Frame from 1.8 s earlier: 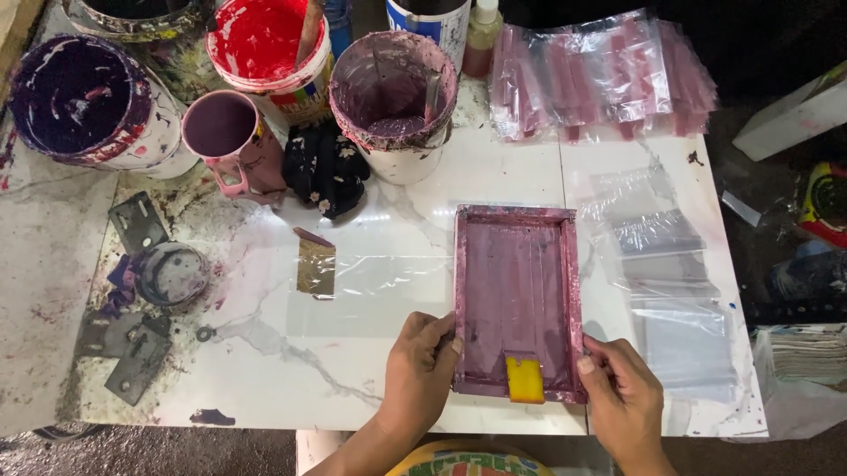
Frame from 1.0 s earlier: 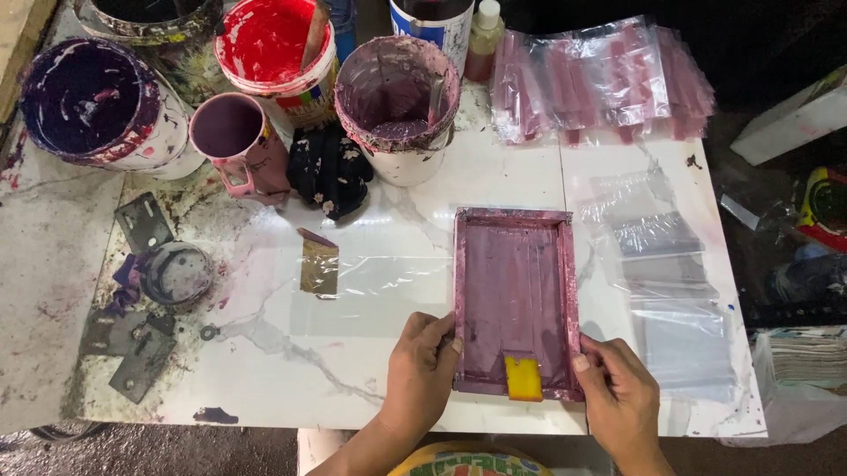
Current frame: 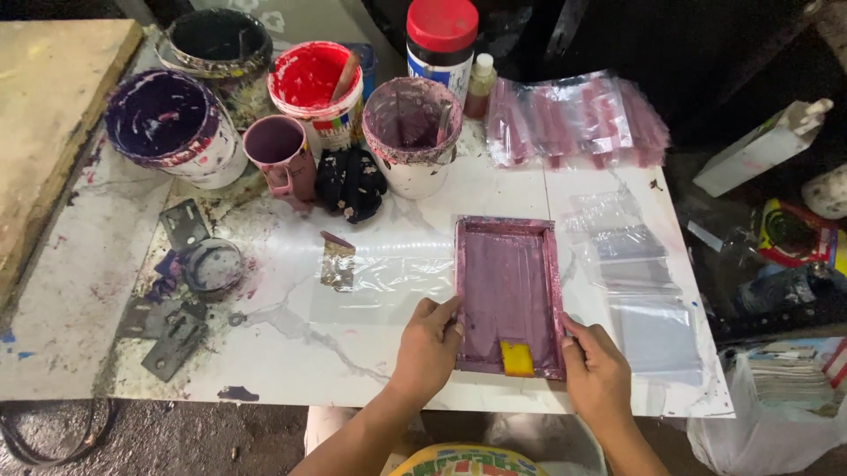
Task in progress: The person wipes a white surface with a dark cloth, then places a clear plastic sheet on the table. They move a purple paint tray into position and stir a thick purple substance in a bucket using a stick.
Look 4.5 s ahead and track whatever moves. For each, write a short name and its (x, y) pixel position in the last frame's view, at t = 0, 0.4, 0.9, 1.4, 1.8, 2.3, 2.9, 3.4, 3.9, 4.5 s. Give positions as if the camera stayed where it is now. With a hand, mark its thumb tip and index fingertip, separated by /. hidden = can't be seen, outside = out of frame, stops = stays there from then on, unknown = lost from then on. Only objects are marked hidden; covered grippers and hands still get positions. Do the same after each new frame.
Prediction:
white bucket of mauve paint: (414, 140) (414, 140) (414, 140) (414, 140) (414, 140) (414, 140) (425, 138) (454, 221) (437, 342) (418, 335)
mauve-coated stirring stick: (445, 124) (445, 124) (445, 124) (445, 124) (445, 124) (445, 124) (468, 198) (497, 288) (464, 403) (461, 388)
left hand: (456, 324)/(456, 296) (454, 328)/(457, 297) (455, 327)/(460, 300) (454, 328)/(459, 296) (458, 325)/(461, 298) (398, 231)/(381, 205) (386, 172)/(388, 167) (371, 238)/(362, 199) (325, 330)/(415, 299) (301, 348)/(383, 296)
right hand: (568, 342)/(563, 316) (570, 343)/(563, 317) (575, 347)/(574, 319) (569, 346)/(567, 321) (569, 344)/(568, 320) (524, 260)/(530, 224) (491, 125)/(453, 112) (597, 260)/(503, 186) (568, 372)/(470, 302) (479, 450)/(484, 420)

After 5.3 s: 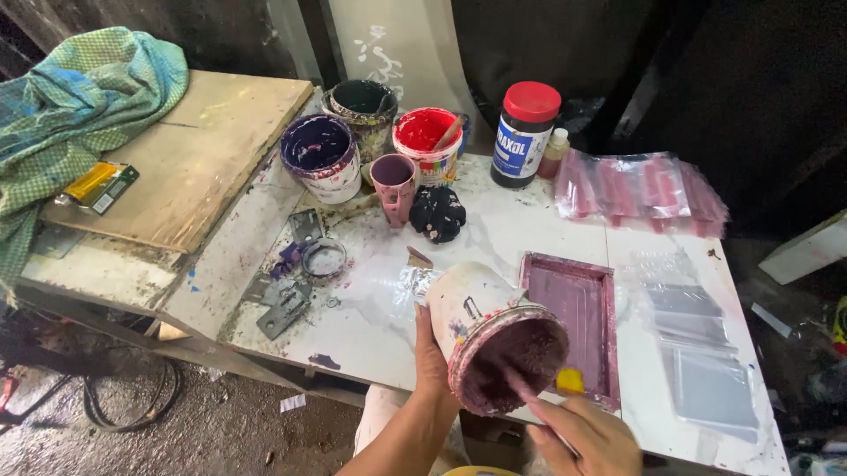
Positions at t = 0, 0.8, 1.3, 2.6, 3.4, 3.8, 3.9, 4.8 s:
white bucket of mauve paint: (496, 338) (495, 339) (491, 339) (531, 346) (537, 351) stops
mauve-coated stirring stick: (525, 393) (533, 374) (540, 362) (575, 350) (577, 359) (569, 358) (556, 382) (546, 382)
left hand: (420, 302)/(464, 299) (419, 300)/(467, 301) (416, 300)/(466, 298) (469, 297)/(514, 299) (476, 300)/(524, 303) stops
right hand: (533, 423)/(534, 405) (534, 392)/(532, 377) (545, 388)/(546, 370) (578, 393)/(585, 369) (587, 403)/(591, 377) (572, 400)/(576, 374) (567, 405)/(566, 387) (554, 406)/(556, 383)

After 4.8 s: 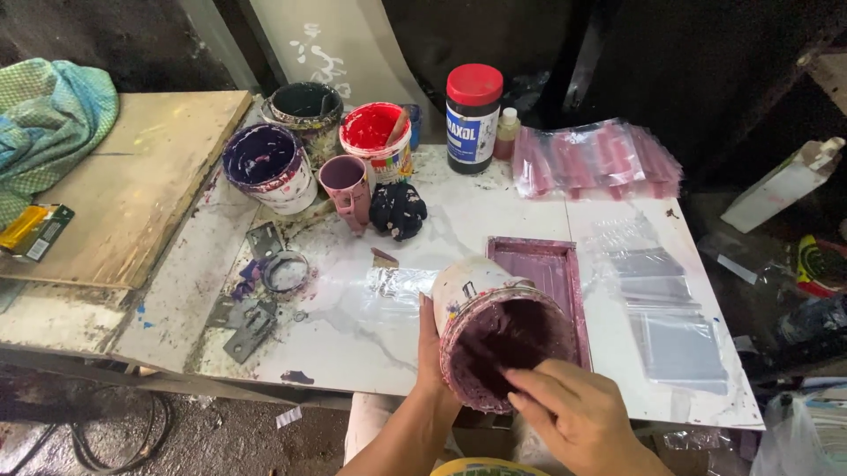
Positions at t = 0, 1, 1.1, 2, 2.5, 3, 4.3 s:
mauve-coated stirring stick: (504, 369) (528, 355) (514, 370) (523, 379) (550, 355) (510, 388) (553, 363)
right hand: (514, 392)/(512, 369) (537, 390)/(534, 368) (535, 396)/(530, 373) (544, 402)/(535, 383) (554, 392)/(551, 377) (526, 413)/(518, 389) (550, 399)/(545, 385)

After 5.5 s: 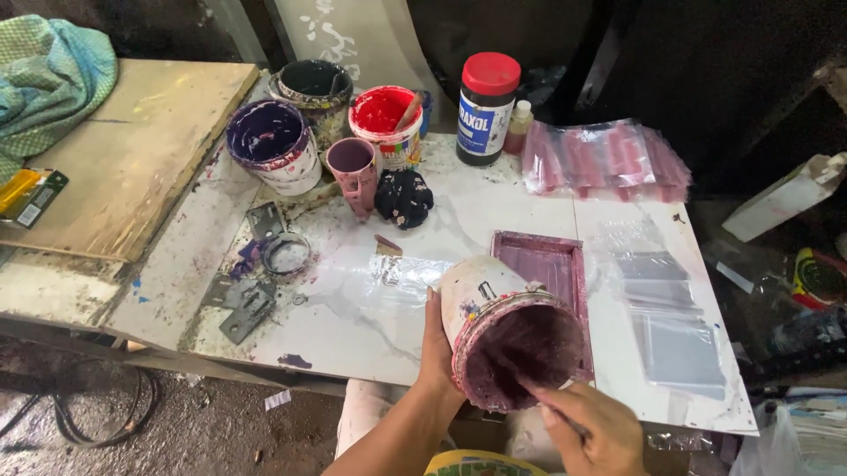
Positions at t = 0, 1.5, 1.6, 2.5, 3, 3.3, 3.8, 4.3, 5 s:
mauve-coated stirring stick: (524, 379) (555, 362) (543, 380) (536, 382) (544, 392) (555, 371) (554, 371) (543, 385) (554, 366)
right hand: (549, 408)/(539, 387) (560, 398)/(561, 379) (566, 414)/(552, 383) (563, 407)/(552, 387) (556, 409)/(551, 394) (554, 405)/(556, 388) (570, 405)/(568, 383) (568, 411)/(559, 394) (564, 403)/(562, 384)

